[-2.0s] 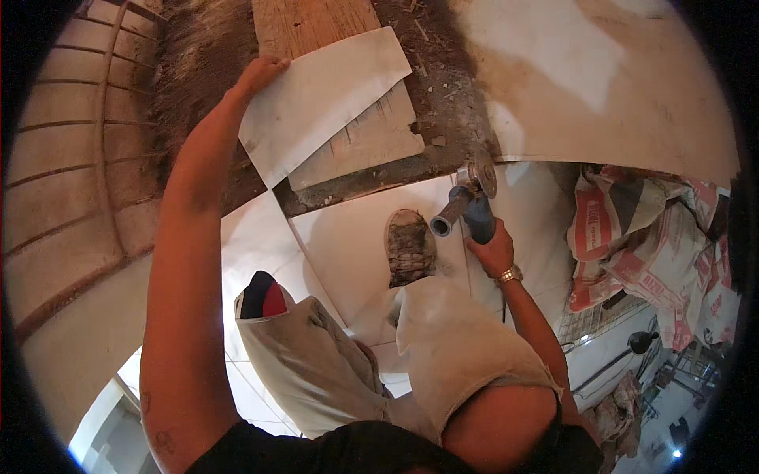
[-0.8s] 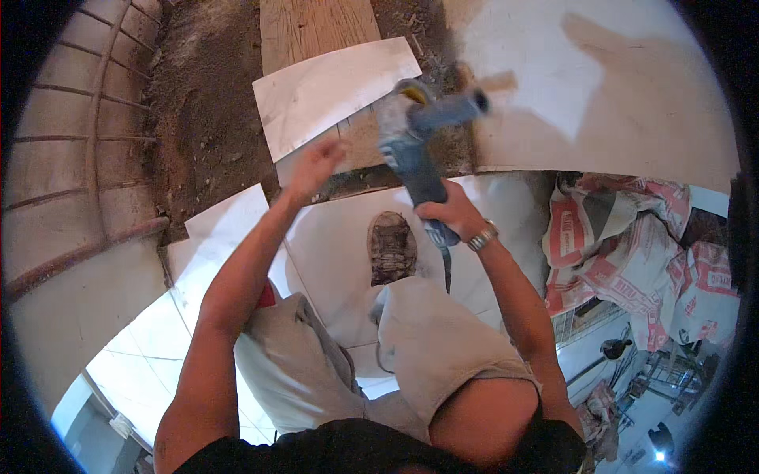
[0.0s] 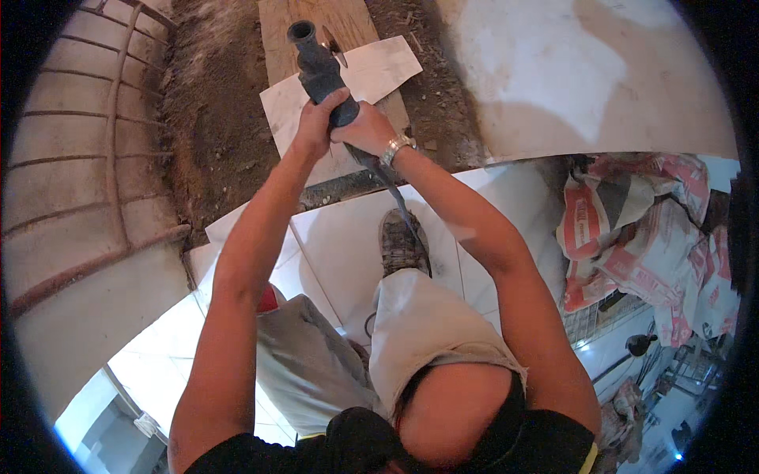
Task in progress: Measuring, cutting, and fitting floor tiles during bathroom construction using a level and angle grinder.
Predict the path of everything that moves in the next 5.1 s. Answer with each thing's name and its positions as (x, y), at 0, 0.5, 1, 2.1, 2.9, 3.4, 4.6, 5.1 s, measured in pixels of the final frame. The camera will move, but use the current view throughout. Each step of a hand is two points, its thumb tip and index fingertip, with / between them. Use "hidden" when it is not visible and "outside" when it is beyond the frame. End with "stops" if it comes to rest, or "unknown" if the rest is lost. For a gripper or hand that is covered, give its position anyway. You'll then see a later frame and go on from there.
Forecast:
blue angle grinder: (328, 88) (325, 72) (319, 71) (321, 74) (319, 73) (321, 75) (328, 83) (330, 88)
left hand: (342, 91)/(344, 93) (331, 76)/(331, 85) (326, 72)/(327, 80) (330, 72)/(330, 81) (329, 74)/(330, 85) (331, 75)/(332, 88) (337, 81)/(336, 97) (339, 89)/(337, 106)
right hand: (332, 138)/(346, 125) (322, 113)/(339, 107) (316, 113)/(336, 105) (320, 111)/(338, 106) (323, 111)/(338, 109) (323, 114)/(338, 111) (327, 122)/(341, 119) (329, 128)/(343, 127)

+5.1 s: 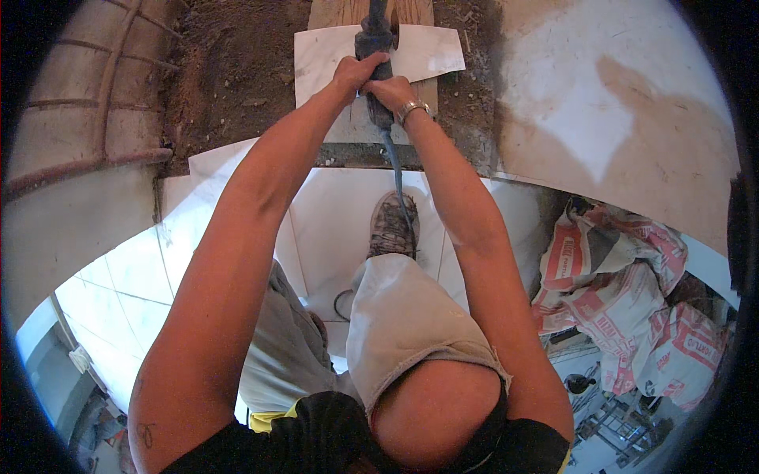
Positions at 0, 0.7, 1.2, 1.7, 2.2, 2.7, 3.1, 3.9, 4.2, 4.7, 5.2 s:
blue angle grinder: (376, 52) (384, 58) (376, 64) (384, 67) (381, 70) (382, 86) (429, 112) (452, 118) (449, 113) (412, 75) (376, 45)
white ceramic tile: (346, 50) (346, 50) (346, 50) (346, 50) (346, 50) (346, 50) (356, 59) (360, 71) (365, 55) (367, 53) (401, 56)
left hand: (386, 57)/(374, 72) (394, 63)/(383, 80) (392, 69)/(382, 84) (397, 73)/(386, 90) (395, 77)/(384, 95) (399, 98)/(390, 109) (321, 46)/(316, 35) (317, 59)/(322, 75) (324, 67)/(328, 82) (357, 83)/(345, 80) (393, 52)/(383, 62)
right hand: (361, 91)/(373, 95) (369, 101)/(379, 99) (368, 103)/(376, 100) (372, 108)/(382, 108) (370, 116)/(381, 116) (377, 134)/(387, 132) (414, 158)/(423, 147) (431, 166)/(436, 158) (425, 154)/(431, 155) (393, 105)/(400, 104) (361, 87)/(373, 86)

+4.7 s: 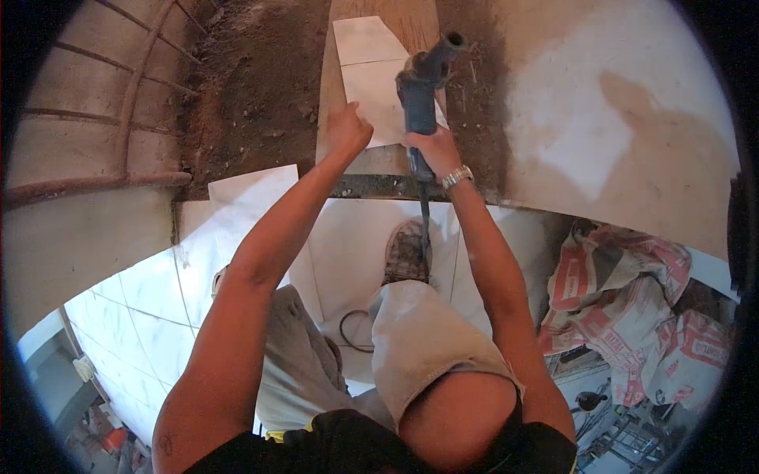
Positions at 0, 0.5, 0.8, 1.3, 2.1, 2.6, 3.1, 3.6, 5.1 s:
blue angle grinder: (420, 109) (385, 79) (379, 80) (381, 80) (384, 80) (382, 83) (382, 80) (382, 80) (383, 86)
white ceramic tile: (377, 88) (410, 91) stops
left hand: (368, 117)/(357, 114) (401, 87)/(392, 96) (397, 87)/(389, 94) (397, 86)/(392, 95) (398, 85)/(392, 96) (398, 86)/(391, 99) (399, 85)/(391, 100) (400, 88)/(390, 101) (399, 91)/(387, 109)
right hand: (403, 138)/(410, 137) (373, 120)/(384, 119) (371, 119)/(382, 118) (369, 119)/(384, 118) (374, 119)/(384, 117) (374, 121)/(385, 120) (371, 121)/(385, 119) (376, 121)/(387, 120) (376, 127)/(387, 126)

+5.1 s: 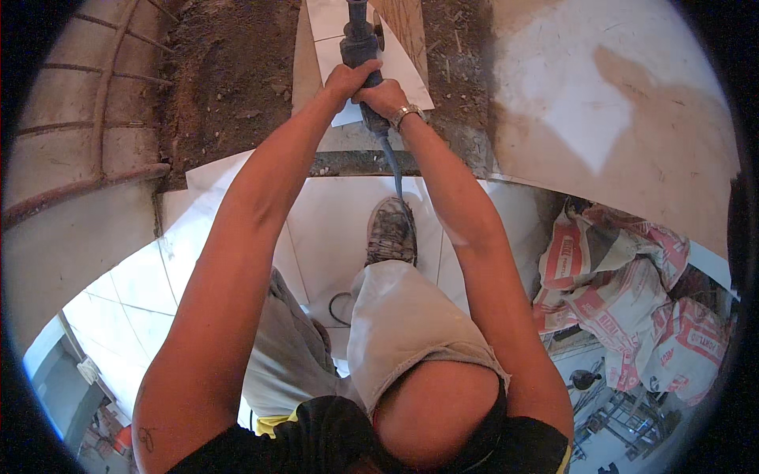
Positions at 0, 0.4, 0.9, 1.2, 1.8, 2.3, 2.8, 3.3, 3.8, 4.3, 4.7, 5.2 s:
blue angle grinder: (362, 57) (363, 55) (364, 62) (365, 63) (367, 69) (370, 75) (371, 78) (375, 86) (374, 94) (377, 99) (374, 104) (381, 112)
left hand: (379, 62)/(367, 80) (381, 61)/(368, 80) (381, 70)/(371, 87) (382, 69)/(370, 88) (384, 78)/(375, 92) (390, 82)/(380, 99) (390, 87)/(379, 101) (393, 95)/(382, 109) (392, 105)/(383, 118) (395, 109)/(388, 118) (395, 111)/(386, 124) (404, 123)/(393, 135)
right hand: (355, 99)/(367, 98) (354, 99)/(368, 98) (356, 108)/(370, 109) (357, 108)/(371, 109) (360, 114)/(374, 117) (364, 121)/(378, 122) (366, 124)/(380, 127) (370, 133)/(386, 133) (373, 139)/(382, 134) (375, 147)/(386, 146) (373, 153)/(386, 152) (379, 158)/(390, 154)

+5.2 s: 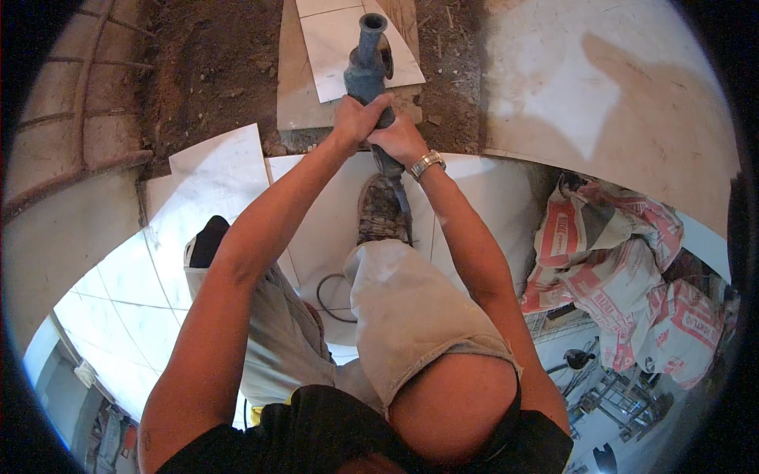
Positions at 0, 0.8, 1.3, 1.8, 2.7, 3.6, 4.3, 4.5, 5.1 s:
blue angle grinder: (366, 88) (366, 96) (372, 89) (338, 56) (347, 31) (428, 98) (420, 105) (418, 109) (365, 104)
white ceramic tile: (340, 43) (340, 43) (340, 43) (340, 43) (340, 43) (340, 43) (316, 56) (325, 62) (319, 64)
left hand: (390, 98)/(379, 111) (388, 110)/(380, 119) (401, 105)/(382, 105) (353, 62)/(348, 64) (364, 38)/(358, 49) (332, 67)/(306, 63) (288, 79)/(295, 77) (301, 84)/(306, 81) (340, 101)/(338, 91)
right hand: (365, 135)/(376, 131) (363, 151)/(372, 143) (370, 143)/(381, 122) (329, 102)/(354, 94) (342, 74)/(355, 73) (409, 135)/(419, 125) (406, 143)/(415, 130) (403, 147)/(412, 133) (365, 149)/(375, 138)

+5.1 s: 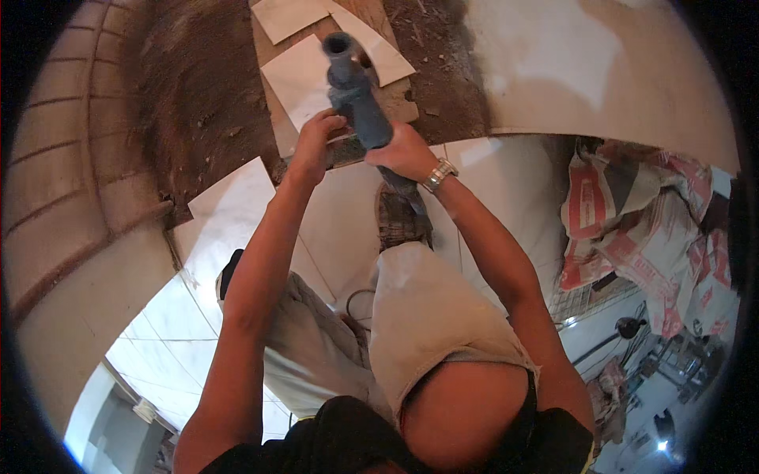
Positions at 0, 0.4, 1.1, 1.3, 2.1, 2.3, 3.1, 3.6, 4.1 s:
blue angle grinder: (363, 114) (348, 118) (355, 130) (356, 131) (371, 128) (372, 132) (359, 121) (344, 116) (406, 110)
left hand: (339, 116)/(336, 106) (352, 115)/(354, 117) (363, 128)/(362, 129) (363, 129)/(362, 130) (342, 130)/(371, 127) (351, 143)/(371, 134) (358, 124)/(369, 121) (349, 118)/(357, 118) (321, 131)/(297, 118)
right hand: (373, 158)/(382, 145) (358, 169)/(370, 159) (362, 179)/(376, 171) (363, 181)/(376, 170) (377, 178)/(379, 163) (379, 183)/(381, 163) (372, 170)/(380, 150) (355, 165)/(368, 154) (406, 150)/(414, 134)

